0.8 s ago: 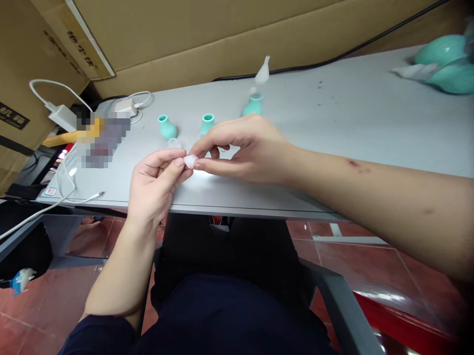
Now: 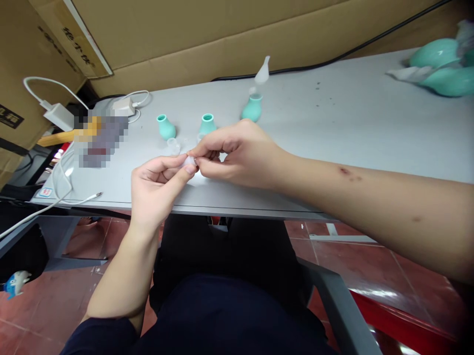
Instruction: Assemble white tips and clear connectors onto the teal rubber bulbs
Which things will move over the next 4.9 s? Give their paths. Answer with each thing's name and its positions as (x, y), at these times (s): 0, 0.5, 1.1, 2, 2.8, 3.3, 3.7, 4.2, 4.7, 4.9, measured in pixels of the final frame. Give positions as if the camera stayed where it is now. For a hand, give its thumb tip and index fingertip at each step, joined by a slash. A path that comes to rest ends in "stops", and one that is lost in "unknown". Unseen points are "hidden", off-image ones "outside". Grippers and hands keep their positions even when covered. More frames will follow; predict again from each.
white cone tip: (190, 163) (188, 163) (187, 161) (171, 167) (166, 160) stops
left hand: (207, 166)/(188, 157) (201, 162)/(186, 159) (199, 158)/(185, 157) (176, 173)/(172, 161) (166, 166)/(174, 160) (173, 160)/(168, 122) (193, 139)/(204, 120) (188, 156)/(193, 135) (190, 159)/(196, 143) (193, 160)/(200, 139)
right hand: (192, 159)/(195, 172) (187, 162)/(184, 170) (189, 160)/(188, 169) (196, 156)/(191, 166) (192, 150)/(203, 165) (255, 107)/(250, 125) (232, 148)/(222, 150) (228, 149)/(221, 156) (230, 153)/(229, 156) (230, 153)/(229, 156)

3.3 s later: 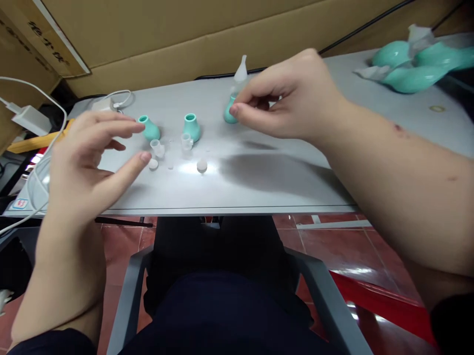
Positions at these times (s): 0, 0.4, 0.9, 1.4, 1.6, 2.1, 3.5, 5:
clear plastic connector: (187, 144) (187, 144) (186, 143) (189, 146) (187, 145) (194, 139) (202, 133) (202, 137)
left hand: (157, 162)/(149, 124) (178, 139)/(188, 120) (174, 157)/(178, 136) (177, 159)/(181, 143) (180, 160)/(186, 139) (195, 148)/(192, 147) (211, 143)/(198, 134) (211, 151)/(195, 143)
right hand: (235, 106)/(232, 124) (217, 147)/(208, 149) (214, 148)/(207, 155) (216, 152)/(215, 155) (216, 152)/(215, 155) (199, 143)/(205, 139) (202, 136)/(210, 130) (201, 144)/(210, 137)

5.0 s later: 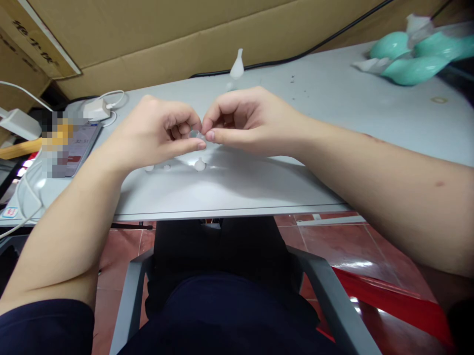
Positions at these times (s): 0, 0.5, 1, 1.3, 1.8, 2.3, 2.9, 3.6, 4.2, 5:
clear plastic connector: (198, 137) (196, 141) (196, 145) (197, 147) (198, 143) (197, 140) (199, 138) (199, 136) (199, 137) (197, 140)
left hand: (208, 151)/(191, 143) (202, 152)/(186, 148) (201, 154)/(186, 150) (199, 155)/(185, 152) (200, 152)/(188, 150) (200, 149)/(192, 148) (205, 148)/(196, 146) stops
right hand: (198, 144)/(206, 137) (203, 145)/(207, 145) (197, 158)/(208, 150) (200, 155)/(206, 152) (194, 155)/(208, 147) (194, 148)/(208, 144) (193, 143)/(210, 137) (196, 140)/(209, 136) (196, 144)/(211, 135) (204, 140)/(212, 137)

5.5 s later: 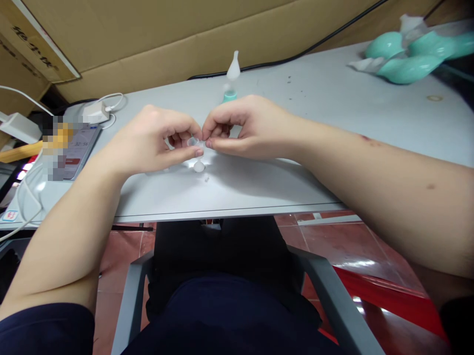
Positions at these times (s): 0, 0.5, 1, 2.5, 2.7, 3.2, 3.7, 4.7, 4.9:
clear plastic connector: (195, 144) (196, 147) (195, 149) (199, 147) (198, 144) (198, 145) (201, 151) (199, 148) (189, 133)
left hand: (197, 151)/(192, 150) (196, 153)/(189, 156) (195, 158)/(193, 157) (196, 152)/(197, 151) (197, 150)/(198, 149) (198, 155)/(200, 149) (195, 154)/(201, 155) (196, 152)/(201, 151) (193, 133)/(189, 130)
right hand: (201, 148)/(205, 146) (207, 151)/(207, 154) (210, 158)/(208, 158) (200, 158)/(208, 155) (199, 160)/(207, 156) (197, 165)/(205, 160) (200, 163)/(205, 161) (204, 150)/(202, 157) (201, 143)/(197, 140)

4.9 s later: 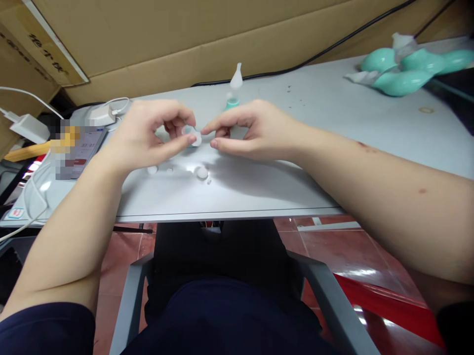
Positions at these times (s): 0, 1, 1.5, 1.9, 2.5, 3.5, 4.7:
clear plastic connector: (193, 137) (187, 121) (182, 111) (182, 110) (168, 88) (171, 97) (187, 122)
left hand: (198, 137)/(193, 135) (191, 113)/(183, 112) (185, 97)/(175, 102) (193, 94)/(172, 104) (161, 88)/(155, 83) (166, 101)/(162, 87) (187, 125)/(176, 110)
right hand: (205, 147)/(201, 143) (211, 140)/(202, 143) (214, 142)/(207, 143) (209, 144)/(205, 146) (191, 153)/(181, 161) (187, 145)/(188, 151) (178, 115)/(175, 110)

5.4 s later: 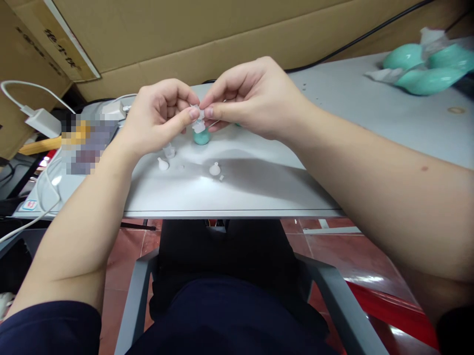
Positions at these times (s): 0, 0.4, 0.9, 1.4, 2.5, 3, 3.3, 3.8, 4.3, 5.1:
clear plastic connector: (198, 121) (198, 122) (197, 120) (198, 121) (199, 123) (202, 124) (202, 126) (201, 123) (205, 123) (220, 87)
left hand: (198, 122)/(187, 108) (199, 124)/(188, 109) (201, 116)/(189, 106) (204, 117)/(190, 107) (204, 119)/(198, 108) (209, 121)/(200, 111) (204, 125)/(200, 112) (207, 120)/(194, 111) (205, 119)/(190, 111) (200, 142)/(210, 114)
right hand: (199, 110)/(188, 109) (194, 115)/(183, 109) (190, 113)/(196, 106) (189, 118)/(206, 110) (186, 117)/(210, 109) (185, 117)/(208, 113) (188, 123)/(209, 110) (190, 120)/(211, 106) (185, 112)/(214, 101) (206, 96)/(211, 67)

